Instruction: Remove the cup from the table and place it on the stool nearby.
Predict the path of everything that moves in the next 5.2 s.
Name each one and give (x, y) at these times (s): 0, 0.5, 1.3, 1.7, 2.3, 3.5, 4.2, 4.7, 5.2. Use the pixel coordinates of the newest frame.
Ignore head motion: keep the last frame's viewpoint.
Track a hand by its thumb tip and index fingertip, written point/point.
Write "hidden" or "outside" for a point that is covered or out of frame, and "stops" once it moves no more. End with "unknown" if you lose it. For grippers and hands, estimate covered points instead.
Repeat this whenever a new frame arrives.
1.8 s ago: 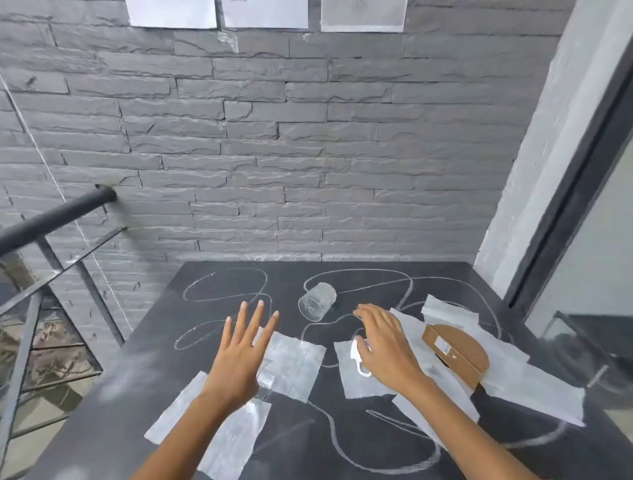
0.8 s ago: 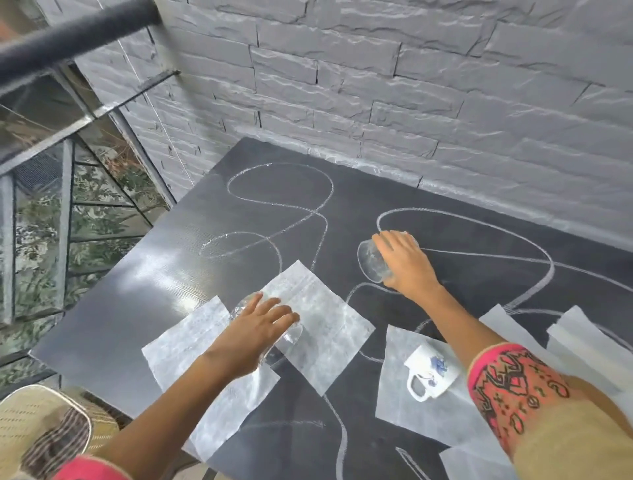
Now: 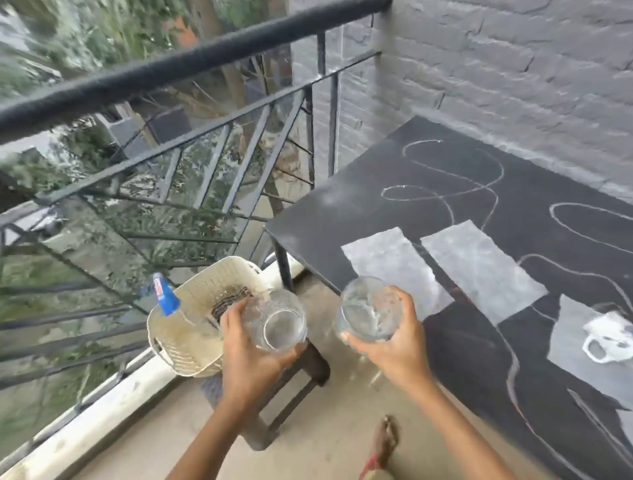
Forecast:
clear drinking glass: (369, 310) (250, 378) (239, 374) stops
clear drinking glass: (274, 321) (207, 412) (212, 400) (199, 403) stops
small white floral cup: (609, 337) hidden hidden hidden hidden outside (293, 350) (263, 352) (258, 349)
left hand: (308, 350)/(257, 298) (226, 421)/(184, 400) (233, 416)/(176, 396) (231, 372)/(192, 335) outside (571, 353)/(599, 295) (272, 400)/(268, 339) (231, 378)/(215, 348) (231, 379)/(214, 348)
right hand: (337, 343)/(374, 295) (239, 408)/(250, 361) (230, 403)/(252, 347) (232, 344)/(269, 296) outside (587, 334)/(630, 309) (283, 374)/(298, 333) (262, 369)/(273, 339) (261, 367)/(274, 326)

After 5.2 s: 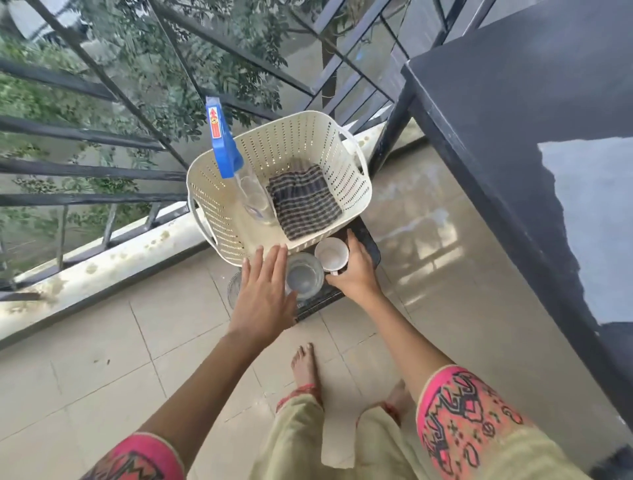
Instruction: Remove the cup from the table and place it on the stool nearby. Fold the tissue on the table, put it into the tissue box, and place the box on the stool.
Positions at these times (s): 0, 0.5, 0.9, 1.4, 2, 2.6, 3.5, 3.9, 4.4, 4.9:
small white floral cup: (331, 254) (386, 294) hidden hidden hidden hidden hidden hidden hidden hidden
white tissue: (595, 223) (595, 223) (595, 223) (595, 223) (595, 223) (595, 223) (595, 223) (595, 223) (583, 212) outside
left hand: (295, 285)/(279, 239) (563, 257)/(593, 153) unknown
right hand: (324, 273)/(350, 229) outside unknown

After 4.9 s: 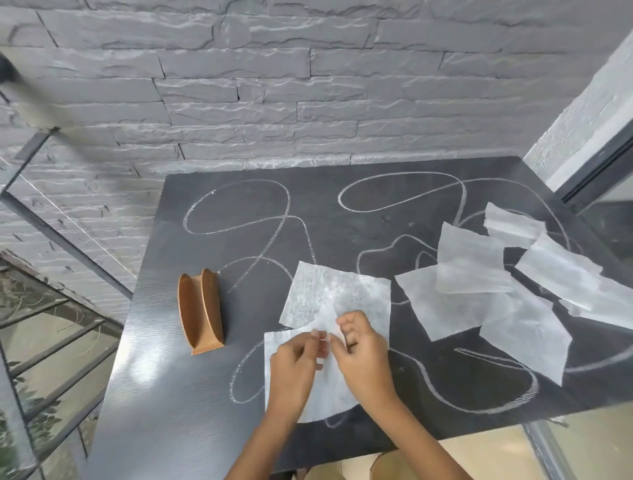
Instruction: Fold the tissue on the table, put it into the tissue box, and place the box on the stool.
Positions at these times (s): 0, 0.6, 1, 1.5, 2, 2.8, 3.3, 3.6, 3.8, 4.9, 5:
white tissue: (312, 374) (328, 345) (330, 343) (352, 318) (378, 307) (419, 304) (435, 305) (438, 298) (418, 292) (413, 299) (415, 297)
white tissue: (338, 296) (345, 302) (340, 301) (402, 272) hidden hidden hidden hidden hidden hidden hidden
white tissue: (472, 261) (472, 261) (472, 261) (472, 261) (472, 261) (470, 258) (481, 248) hidden hidden hidden hidden
white tissue: (439, 304) (439, 304) (439, 304) (439, 304) (439, 304) (439, 304) (439, 304) (439, 304) (439, 304) (442, 290) (445, 288)
left hand: (313, 332)/(329, 339) (317, 316)/(327, 318) (321, 314)/(332, 316) (332, 295)/(351, 298) (376, 270)/(395, 293) (418, 284)/(421, 293) (435, 289)/(446, 295) (436, 293)/(444, 288) (411, 271)/(443, 279) (408, 278)/(418, 280) (409, 276)/(422, 280)
right hand: (329, 334)/(336, 327) (381, 305)/(387, 309) (382, 307)/(383, 314) (425, 252)/(432, 238) (383, 303)/(381, 299) (483, 285)/(471, 282) (489, 237)/(494, 246) (463, 272)/(456, 283) (449, 295)/(430, 285) (476, 258)/(483, 269) (469, 250)/(477, 254)

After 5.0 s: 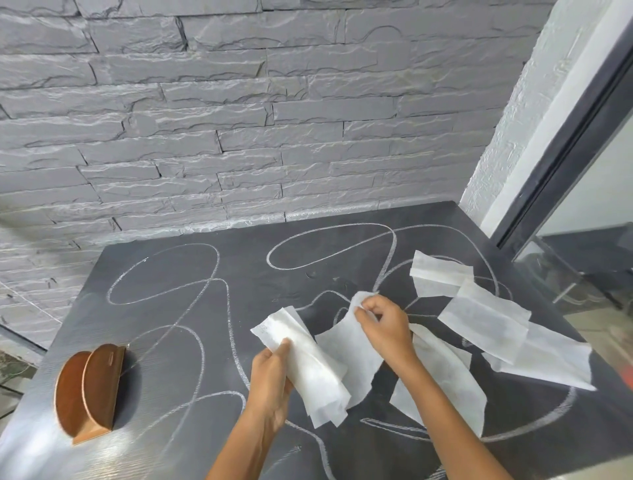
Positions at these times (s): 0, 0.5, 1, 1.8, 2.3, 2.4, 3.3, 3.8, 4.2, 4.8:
white tissue: (308, 364) (291, 339) (327, 373) (383, 362) (427, 351) (433, 347) (449, 311) (467, 305) (469, 308) (470, 311)
white tissue: (450, 381) (450, 381) (434, 379) (435, 330) hidden hidden hidden hidden hidden hidden
white tissue: (485, 321) (485, 321) (485, 321) (485, 321) (485, 321) (485, 321) (492, 309) (480, 282) hidden hidden
white tissue: (549, 357) (549, 357) (549, 357) (549, 357) (549, 357) (549, 357) (549, 357) (549, 357) (549, 357) (532, 353)
left hand: (288, 344)/(304, 347) (287, 318)/(316, 341) (322, 350)/(331, 356) (371, 341)/(379, 348) (418, 327)/(425, 332) (422, 321)/(428, 323) (432, 288)/(442, 292) (444, 277)/(465, 283) (458, 288)/(466, 292) (458, 289)/(467, 293)
right hand: (357, 310)/(362, 315) (281, 355)/(277, 345) (419, 409)/(424, 397) (424, 313)/(424, 309) (451, 323)/(440, 321) (482, 314)/(472, 317) (512, 279)/(522, 286) (466, 286)/(470, 287) (506, 298)/(504, 296) (550, 328)/(557, 334)

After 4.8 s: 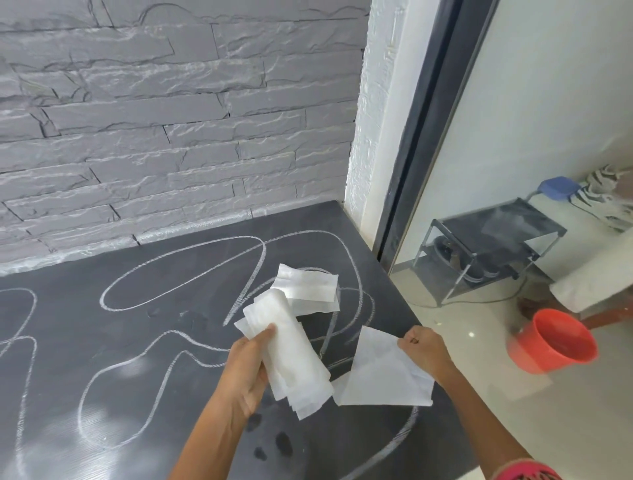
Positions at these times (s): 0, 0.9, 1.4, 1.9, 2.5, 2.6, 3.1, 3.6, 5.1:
white tissue: (289, 353) (256, 342) (256, 336) (249, 329) (242, 336) (240, 341) (181, 381) (161, 439) outside
white tissue: (307, 289) (307, 289) (302, 293) (305, 298) (301, 254) (283, 261) hidden hidden hidden
left hand: (277, 328)/(288, 330) (253, 306)/(268, 318) (241, 314)/(254, 312) (230, 313)/(247, 307) (223, 320)/(238, 319) (220, 324)/(235, 323) (187, 342)/(211, 351) (141, 384)/(167, 386) outside
right hand: (403, 340)/(407, 348) (252, 329)/(251, 333) (318, 272)/(316, 273) (314, 268)/(316, 270) (301, 250)/(302, 254) (271, 268)/(276, 273) (183, 377)/(180, 372) (179, 402)/(179, 371) outside

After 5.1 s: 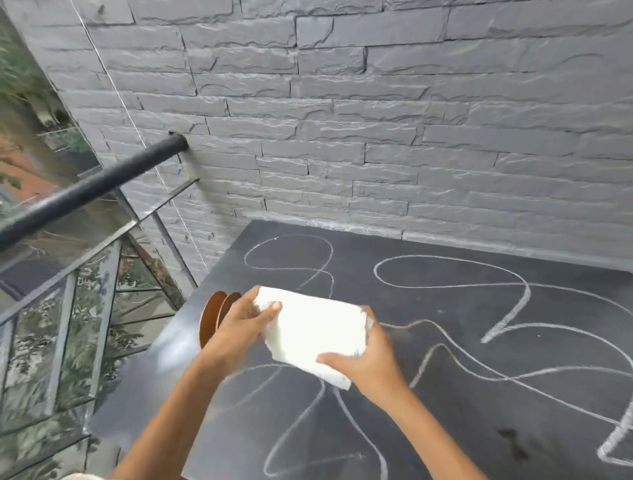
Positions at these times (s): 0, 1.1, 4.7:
brown semicircular tissue holder: (217, 315) (217, 315) outside
white tissue: (312, 334) (208, 305) outside
left hand: (279, 304)/(282, 302) (222, 276)/(225, 281) outside
right hand: (314, 358)/(336, 320) (200, 341)/(195, 325) outside

